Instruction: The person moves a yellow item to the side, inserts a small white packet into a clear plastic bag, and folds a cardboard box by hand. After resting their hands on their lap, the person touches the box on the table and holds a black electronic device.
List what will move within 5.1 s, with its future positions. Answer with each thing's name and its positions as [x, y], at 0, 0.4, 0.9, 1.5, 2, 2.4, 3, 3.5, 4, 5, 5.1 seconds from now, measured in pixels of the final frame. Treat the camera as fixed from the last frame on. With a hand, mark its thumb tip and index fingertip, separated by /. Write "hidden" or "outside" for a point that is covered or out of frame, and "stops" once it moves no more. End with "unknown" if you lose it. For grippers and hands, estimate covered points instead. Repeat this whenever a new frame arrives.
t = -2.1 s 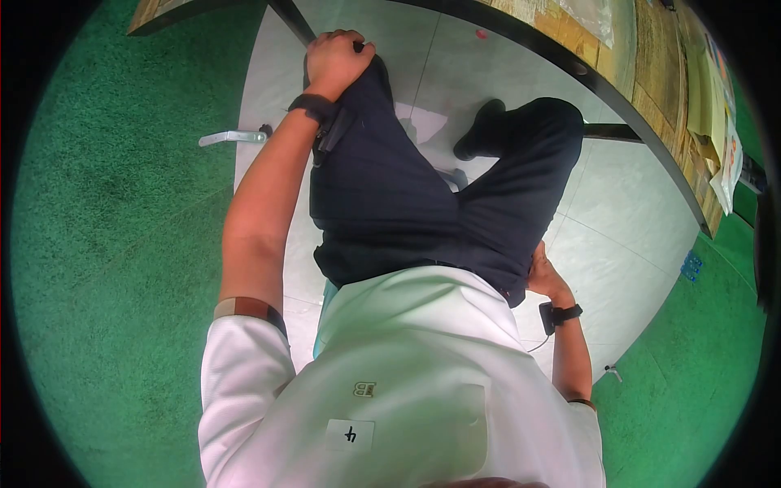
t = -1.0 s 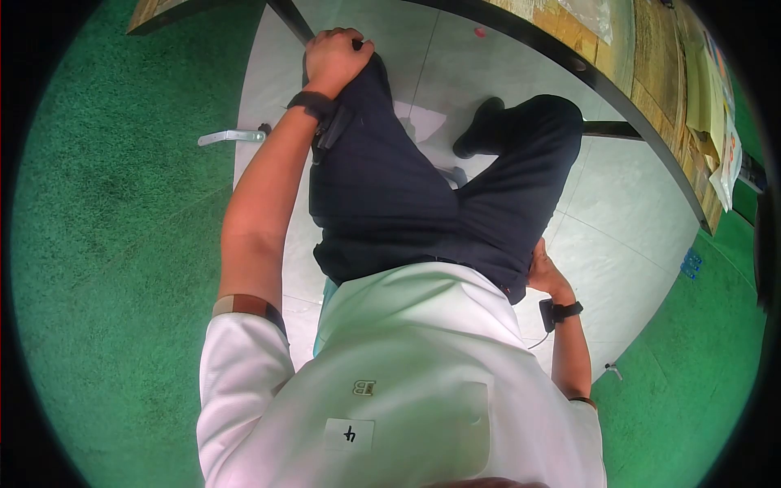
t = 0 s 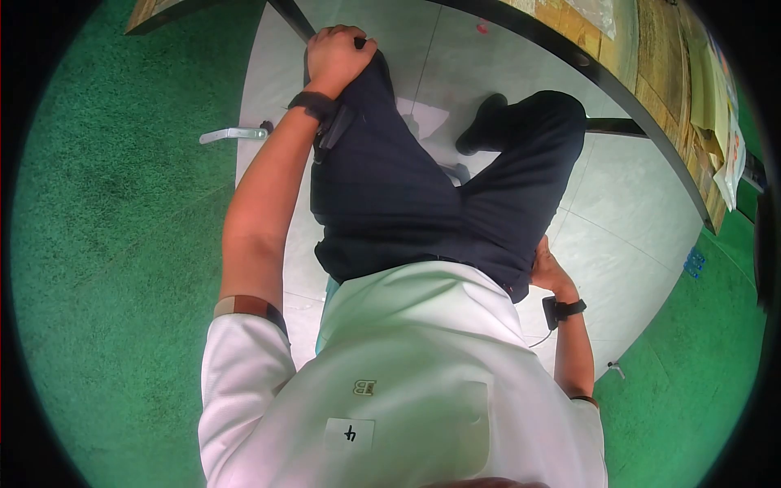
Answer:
left hand: [372, 41]/[361, 36] [372, 42]/[361, 36] [372, 41]/[361, 36] [372, 41]/[362, 37] [373, 42]/[362, 37] [374, 44]/[364, 38] [374, 44]/[363, 38] [365, 42]/outside [379, 67]/[365, 33] [411, 111]/[406, 103] [430, 102]/[442, 120]

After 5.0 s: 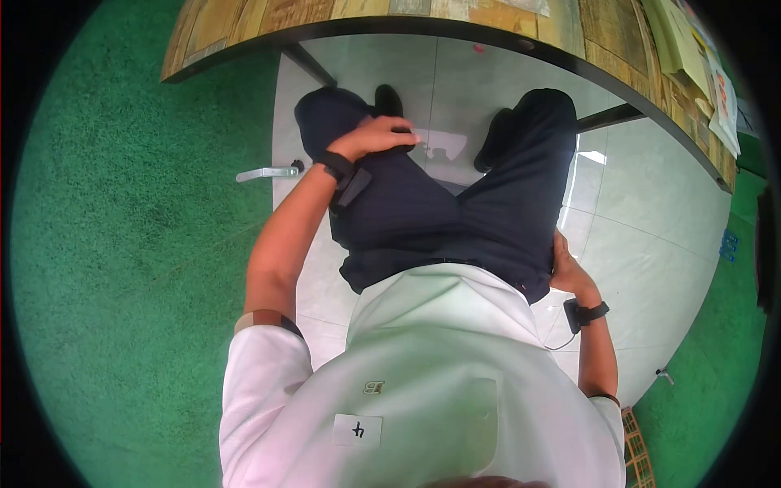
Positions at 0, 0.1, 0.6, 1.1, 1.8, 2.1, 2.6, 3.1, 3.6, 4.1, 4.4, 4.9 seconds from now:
left hand: [409, 131]/[406, 126] [420, 120]/[437, 135] [380, 79]/[449, 97] [432, 85]/[467, 96] [441, 95]/[466, 98] [456, 104]/[468, 102] [477, 121]/[467, 110] [488, 127]/[475, 108] [493, 139]/[478, 115] [494, 140]/[482, 120] [495, 145]/[480, 130] [492, 137]/[485, 129]
right hand: [534, 275]/[553, 218] [540, 277]/[553, 220] [540, 226]/[553, 195] [500, 165]/[552, 130] [473, 123]/[489, 69] [475, 118]/[483, 74] [466, 111]/[470, 86] [472, 121]/[468, 91] [467, 157]/[466, 110] [468, 159]/[464, 111] [474, 159]/[471, 118] [484, 151]/[483, 123]

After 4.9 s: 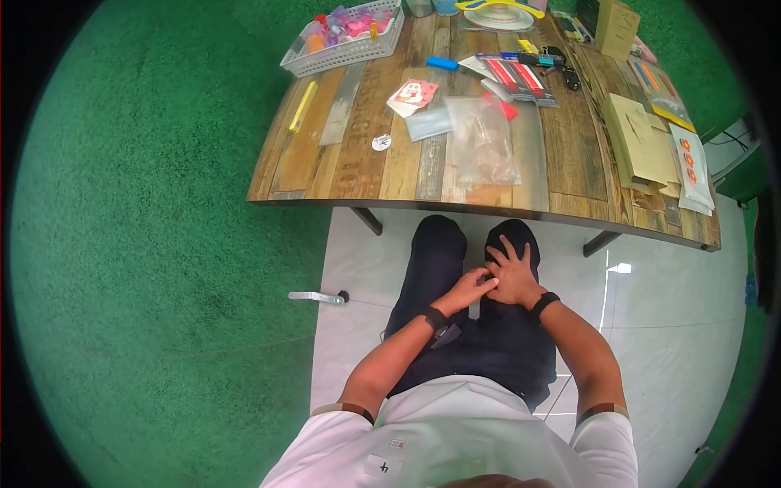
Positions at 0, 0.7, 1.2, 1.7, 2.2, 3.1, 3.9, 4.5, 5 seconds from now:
right hand: [491, 291]/[491, 269] [498, 277]/[500, 261] stops

